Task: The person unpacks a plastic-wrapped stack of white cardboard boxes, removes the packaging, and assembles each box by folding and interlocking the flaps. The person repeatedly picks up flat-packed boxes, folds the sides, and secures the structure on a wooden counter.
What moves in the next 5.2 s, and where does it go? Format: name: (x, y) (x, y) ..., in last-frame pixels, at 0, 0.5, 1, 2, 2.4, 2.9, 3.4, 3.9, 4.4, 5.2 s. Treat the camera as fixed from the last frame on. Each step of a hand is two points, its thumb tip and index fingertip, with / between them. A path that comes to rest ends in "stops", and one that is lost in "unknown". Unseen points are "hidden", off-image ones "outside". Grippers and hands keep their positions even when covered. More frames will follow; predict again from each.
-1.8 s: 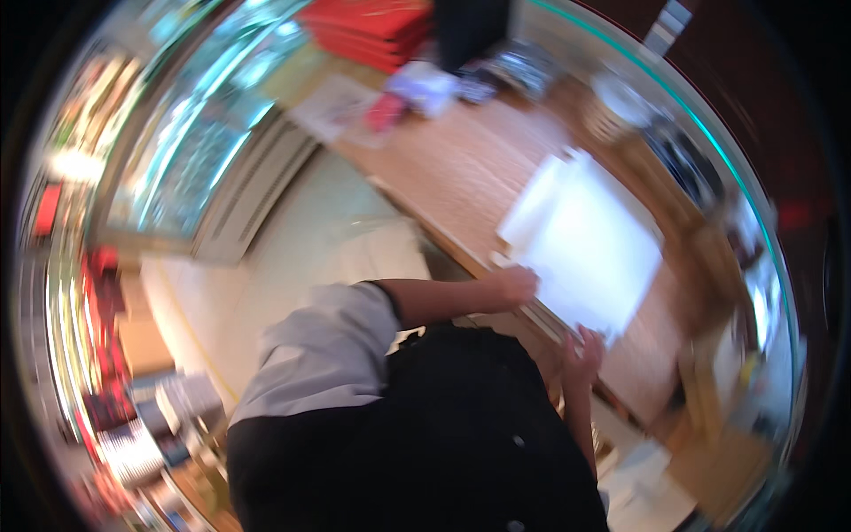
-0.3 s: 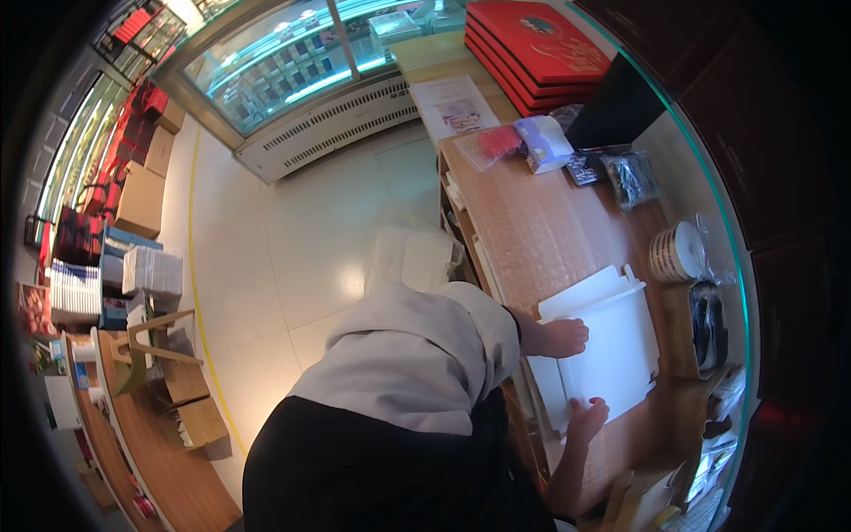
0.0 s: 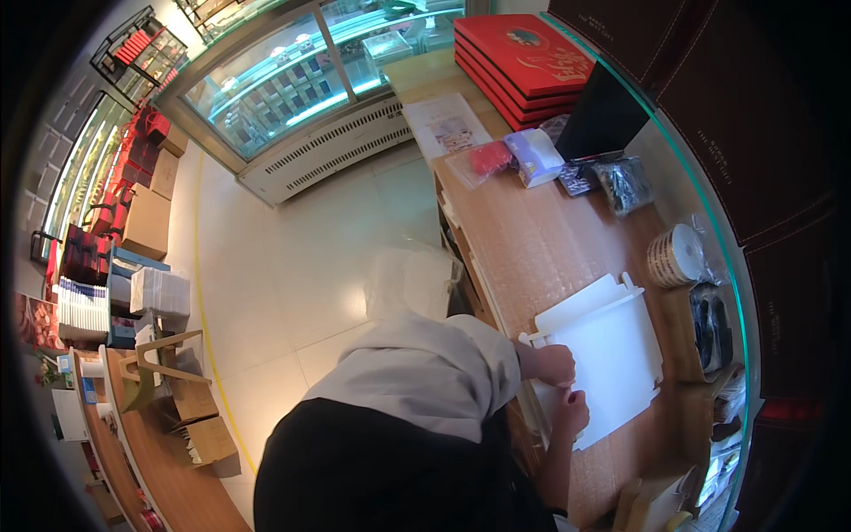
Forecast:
white cardboard cake box: (598, 366) (605, 363) (615, 401) (603, 367) (602, 368) (598, 370) (594, 360) (600, 369) (607, 362) (603, 369)
left hand: (564, 383)/(556, 380) (568, 387)/(576, 377) (576, 379)/(598, 379) (555, 362)/(558, 362) (544, 360)/(548, 360) (542, 381)/(546, 376) (550, 372)/(549, 374) (562, 373)/(557, 371) (573, 387)/(583, 376) (559, 410)/(560, 406)
right hand: (568, 390)/(569, 400) (588, 420)/(581, 431) (619, 462)/(622, 448) (572, 415)/(577, 416) (555, 414)/(562, 416) (553, 410)/(554, 407) (566, 414)/(574, 417) (580, 408)/(575, 421) (590, 426)/(586, 430) (570, 421)/(560, 419)

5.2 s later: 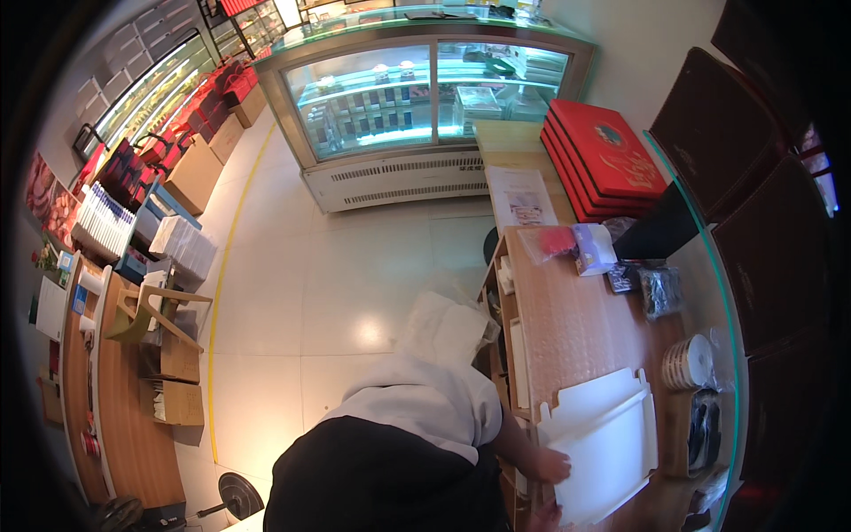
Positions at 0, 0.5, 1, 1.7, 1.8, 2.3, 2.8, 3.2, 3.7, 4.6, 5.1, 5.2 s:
left hand: (551, 480)/(553, 478) (547, 464)/(547, 462) (544, 451)/(545, 449) (560, 436)/(560, 430) (569, 435)/(572, 426) (565, 444)/(559, 438) (561, 463)/(577, 461) (567, 458)/(577, 460) (564, 458)/(569, 459) (565, 427)/(566, 431) (535, 425)/(539, 422) (532, 418)/(534, 417)
right hand: (558, 492)/(549, 490) (555, 496)/(554, 499) (552, 484)/(555, 485) (557, 489)/(561, 488) (569, 483)/(573, 485) (569, 474)/(560, 481) (557, 519)/(564, 518) (557, 513)/(569, 508) (552, 508)/(557, 505) (543, 525)/(547, 526) (542, 515)/(542, 517) (541, 513)/(541, 513)

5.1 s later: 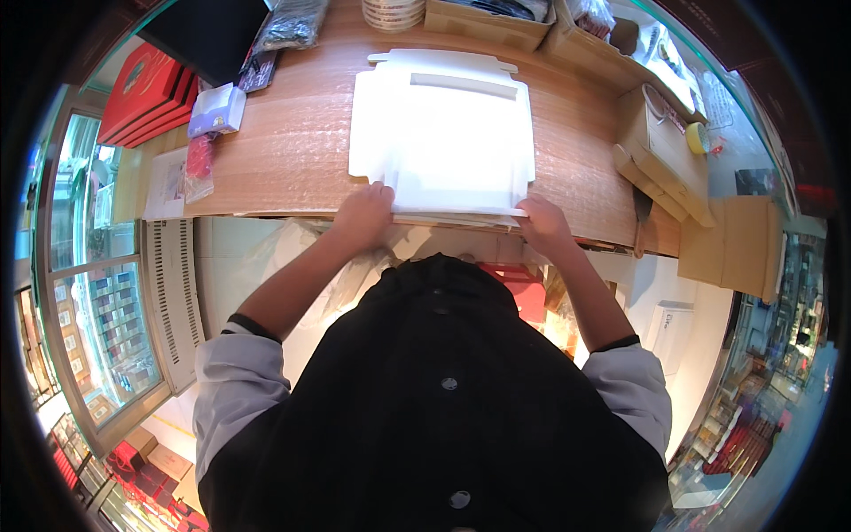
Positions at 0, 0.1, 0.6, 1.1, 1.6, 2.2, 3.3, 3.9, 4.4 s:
white cardboard cake box: (455, 146) (455, 145) (448, 137) (447, 140) (472, 147) (460, 141) (455, 158) (440, 148) (443, 145)
left hand: (387, 211)/(386, 204) (381, 211)/(381, 207) (388, 191)/(392, 185) (403, 204)/(393, 202) (424, 223)/(433, 215) (396, 195)/(399, 191) (416, 212)/(413, 220) (402, 186)/(389, 181) (387, 184)/(368, 170)
right hand: (517, 215)/(520, 215) (514, 215)/(515, 215) (500, 196)/(495, 189) (498, 208)/(502, 206) (487, 218)/(483, 217) (486, 219)/(482, 214) (538, 147)/(539, 143) (518, 144)/(522, 143) (507, 179)/(515, 179)

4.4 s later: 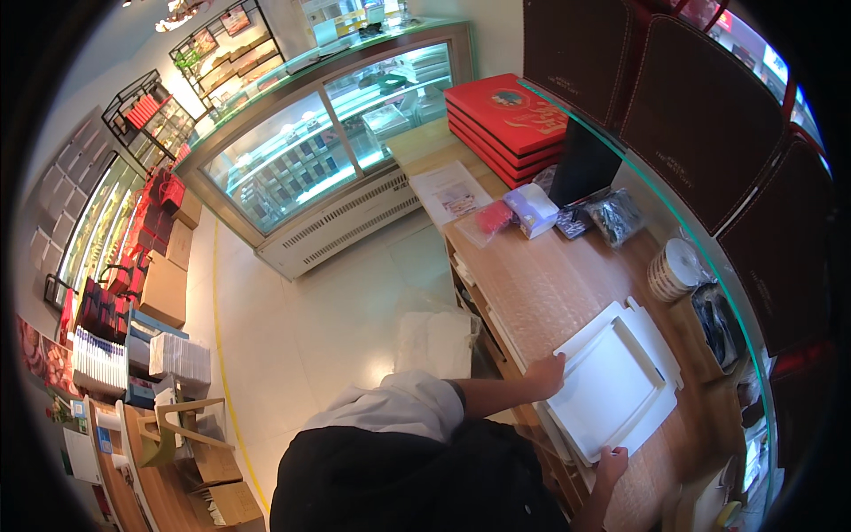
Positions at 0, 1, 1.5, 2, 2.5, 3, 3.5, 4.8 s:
left hand: (558, 378)/(559, 358) (542, 381)/(546, 380) (555, 376)/(558, 375) (544, 390)/(549, 386) (549, 397)/(549, 394) (563, 395)/(566, 391) (563, 418)/(556, 407) (563, 408)/(567, 411)
right hand: (607, 448)/(610, 452) (601, 465)/(603, 460) (611, 462)/(614, 457) (592, 466)/(595, 457) (593, 469)/(593, 471) (590, 452)/(590, 451) (580, 449)/(580, 447) (569, 435)/(571, 431)

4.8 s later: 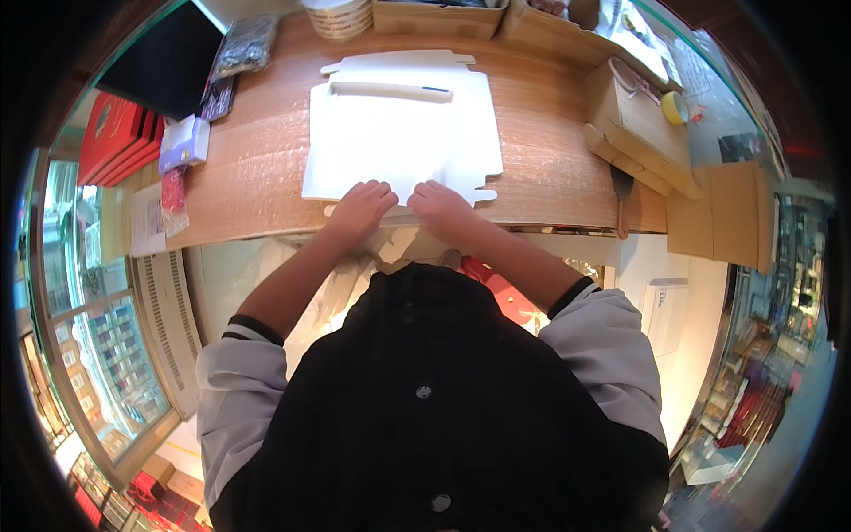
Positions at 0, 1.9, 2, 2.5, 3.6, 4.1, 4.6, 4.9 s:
white cardboard cake box: (386, 144) (406, 127) (394, 136) (437, 99) (611, 291) (678, 332) (671, 313) (671, 313)
flat white cardboard insert sheet: hidden (247, 324) (194, 360) (355, 147) hidden hidden hidden hidden
white cardboard cake box: (476, 126) (476, 126) (476, 126) (476, 126) (476, 126) (476, 126) (382, 130) (397, 136)
left hand: (383, 210)/(389, 206) (240, 348)/(238, 356) (166, 385)/(165, 381) (276, 160)/(273, 168) (501, 221)/(542, 217) (427, 187)/(442, 163) (381, 214)/(386, 184) (389, 219)/(390, 192)
right hand: (422, 215)/(418, 212) (439, 205)/(426, 193) (428, 204)/(413, 183) (406, 208)/(413, 202) (648, 352)/(620, 310) (654, 342)/(651, 331) (470, 213)/(481, 188) (458, 214)/(457, 190)

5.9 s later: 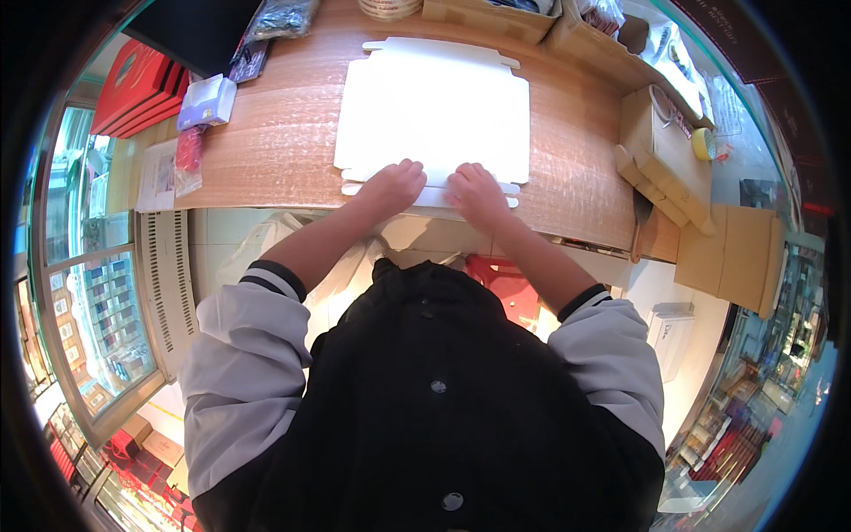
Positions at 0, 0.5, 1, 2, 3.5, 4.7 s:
white cardboard cake box: (432, 120) (435, 118) (440, 106) (466, 125) (442, 117) (445, 118)
left hand: (413, 189)/(412, 183) (424, 185)/(418, 181) (417, 172)/(417, 169) (409, 178)/(427, 171) (400, 180)/(393, 176) (394, 185)/(394, 180)
right hand: (450, 196)/(455, 187) (439, 188)/(439, 184) (468, 160)/(474, 156) (560, 152)/(546, 151) (473, 182)/(483, 181) (450, 188)/(454, 185)

